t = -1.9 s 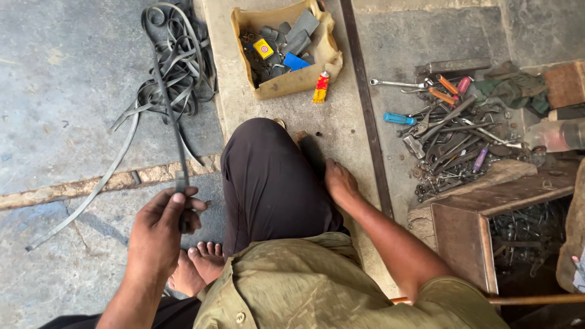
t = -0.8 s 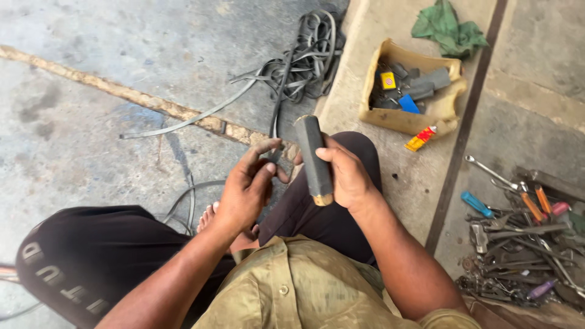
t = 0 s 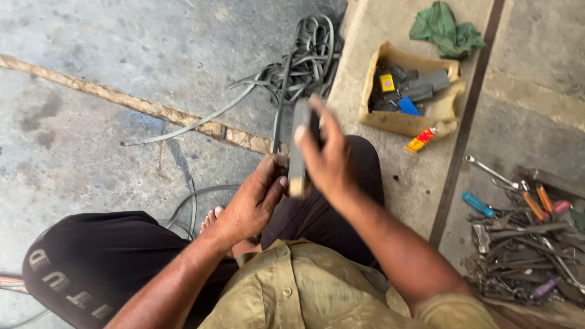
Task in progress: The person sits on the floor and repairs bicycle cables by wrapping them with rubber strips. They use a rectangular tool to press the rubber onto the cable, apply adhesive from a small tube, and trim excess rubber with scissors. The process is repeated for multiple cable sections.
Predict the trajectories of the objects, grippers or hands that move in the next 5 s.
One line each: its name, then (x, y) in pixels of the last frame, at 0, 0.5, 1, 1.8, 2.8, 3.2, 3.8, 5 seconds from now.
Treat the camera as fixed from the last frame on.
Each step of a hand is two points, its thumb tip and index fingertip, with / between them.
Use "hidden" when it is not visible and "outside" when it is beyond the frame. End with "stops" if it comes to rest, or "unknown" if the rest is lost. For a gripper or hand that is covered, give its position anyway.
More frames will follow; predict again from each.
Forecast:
grey rectangular sanding block: (302, 148) (319, 130) (314, 160) (323, 140) (294, 198) (294, 200) (330, 128) (318, 145)
left hand: (287, 180)/(292, 169) (289, 181)/(293, 172) (275, 171)/(279, 162) (278, 179)/(286, 167) (280, 176)/(288, 164) (279, 176)/(286, 159) (292, 182)/(297, 173) (295, 186)/(300, 176)
right hand: (301, 132)/(317, 97) (316, 116)/(342, 85) (311, 143)/(334, 105) (324, 130)/(353, 100) (299, 176)/(314, 134) (298, 177)/(314, 134) (328, 119)/(358, 85) (317, 134)/(337, 102)

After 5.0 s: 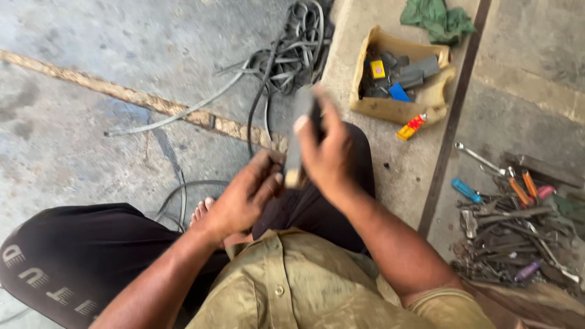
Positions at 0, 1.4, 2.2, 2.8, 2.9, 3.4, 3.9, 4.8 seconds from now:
long black rubber strip: (255, 105) (259, 92) (257, 98) (263, 93) (262, 95) (258, 96) (255, 98) (253, 100)
grey rectangular sanding block: (302, 137) (315, 126) (307, 121) (296, 173) (281, 193) (306, 147) (299, 154) (294, 174)
left hand: (279, 178)/(285, 168) (273, 171)/(277, 160) (279, 174)/(284, 166) (263, 165)/(272, 156) (266, 170)/(275, 159) (259, 160)/(265, 135) (267, 166)/(275, 143) (263, 161)/(268, 155)
right hand: (300, 125)/(319, 93) (313, 124)/(337, 93) (301, 108)/(328, 72) (298, 146)/(315, 109) (274, 165)/(290, 116) (319, 144)/(314, 115) (283, 156)/(288, 116) (289, 163)/(305, 125)

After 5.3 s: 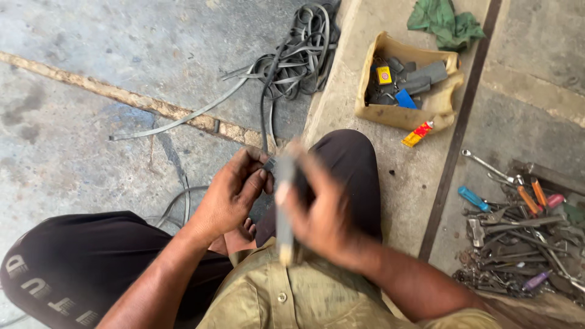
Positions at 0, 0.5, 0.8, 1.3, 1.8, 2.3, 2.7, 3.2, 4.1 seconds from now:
grey rectangular sanding block: (287, 208) (280, 214) (303, 170) (281, 213) (288, 187) (307, 145) (302, 148) (320, 130) (320, 160)
left hand: (266, 172)/(270, 164) (266, 179)/(274, 163) (267, 173)/(273, 163) (266, 174)/(274, 165) (276, 179)/(284, 172) (283, 184)/(292, 174) (278, 180)/(287, 169) (283, 178)/(292, 167) (269, 170)/(271, 164)
right hand: (284, 174)/(297, 132) (271, 181)/(281, 136) (306, 146)/(323, 114) (288, 174)/(300, 136) (289, 161)/(301, 124) (309, 129)/(323, 101) (304, 130)/(320, 100) (321, 117)/(344, 88) (323, 147)/(327, 110)

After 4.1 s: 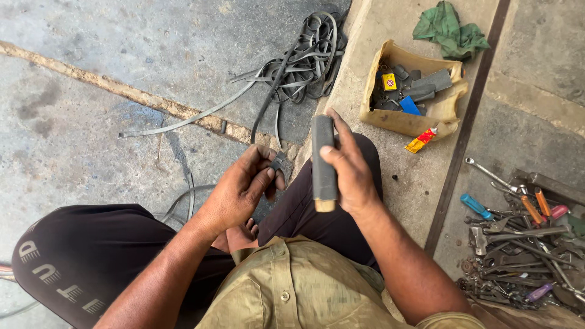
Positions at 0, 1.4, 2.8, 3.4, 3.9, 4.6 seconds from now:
long black rubber strip: (265, 106) (272, 104) (279, 98) (284, 92) (289, 92) (295, 93)
grey rectangular sanding block: (324, 163) (330, 135) (393, 170) (393, 170) (393, 170) (362, 170)
left hand: (273, 171)/(275, 165) (283, 178)/(290, 168) (302, 170)/(306, 137) (297, 169)/(302, 158) (299, 174)/(299, 183) (332, 177)/(324, 187)
right hand: (327, 150)/(332, 115) (329, 114)/(358, 81) (343, 137)/(358, 116) (306, 161)/(308, 163) (406, 145)/(409, 149) (349, 187)/(370, 177)

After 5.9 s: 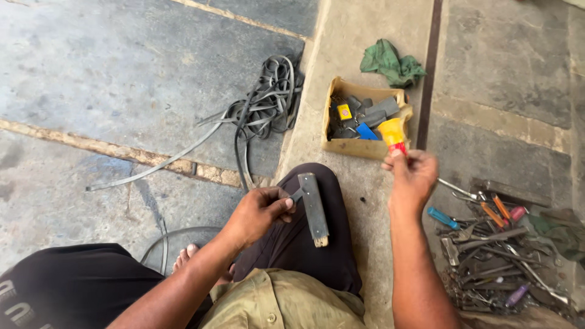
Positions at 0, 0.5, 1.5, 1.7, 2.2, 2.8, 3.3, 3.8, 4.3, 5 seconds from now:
long black rubber strip: (237, 137) (240, 140) (236, 151) stops
red and yellow adhesive tube: (394, 137) (355, 190) (331, 197) (330, 198) (326, 200) (331, 198) (334, 198) stops
left hand: (291, 200)/(291, 209) (302, 213)/(298, 223) (306, 213)/(303, 220) stops
right hand: (392, 153)/(403, 147) (353, 193)/(349, 188) (330, 199)/(339, 192) (330, 199)/(339, 191) (329, 200)/(339, 195) (332, 199)/(343, 195) (338, 198)/(345, 194) (338, 198)/(348, 195) (339, 197)/(348, 194) (343, 196)/(349, 193)

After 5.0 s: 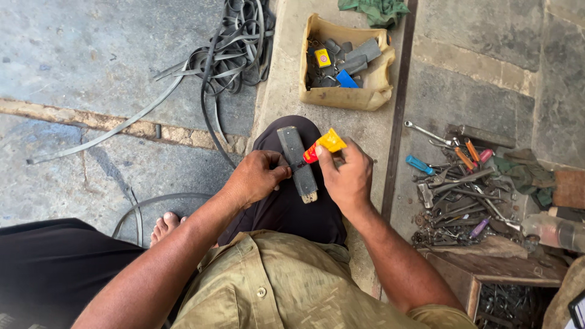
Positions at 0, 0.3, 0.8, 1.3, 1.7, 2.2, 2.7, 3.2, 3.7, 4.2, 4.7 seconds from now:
long black rubber strip: (203, 105) (205, 94) (208, 93) (208, 96) (207, 100) (205, 102) stops
red and yellow adhesive tube: (323, 146) (368, 118) (364, 98) (344, 108) stops
right hand: (325, 146)/(331, 143) (362, 114)/(368, 107) (341, 116)/(345, 111) (339, 117)/(332, 108) (310, 188)/(311, 161) (297, 195)/(301, 162) stops

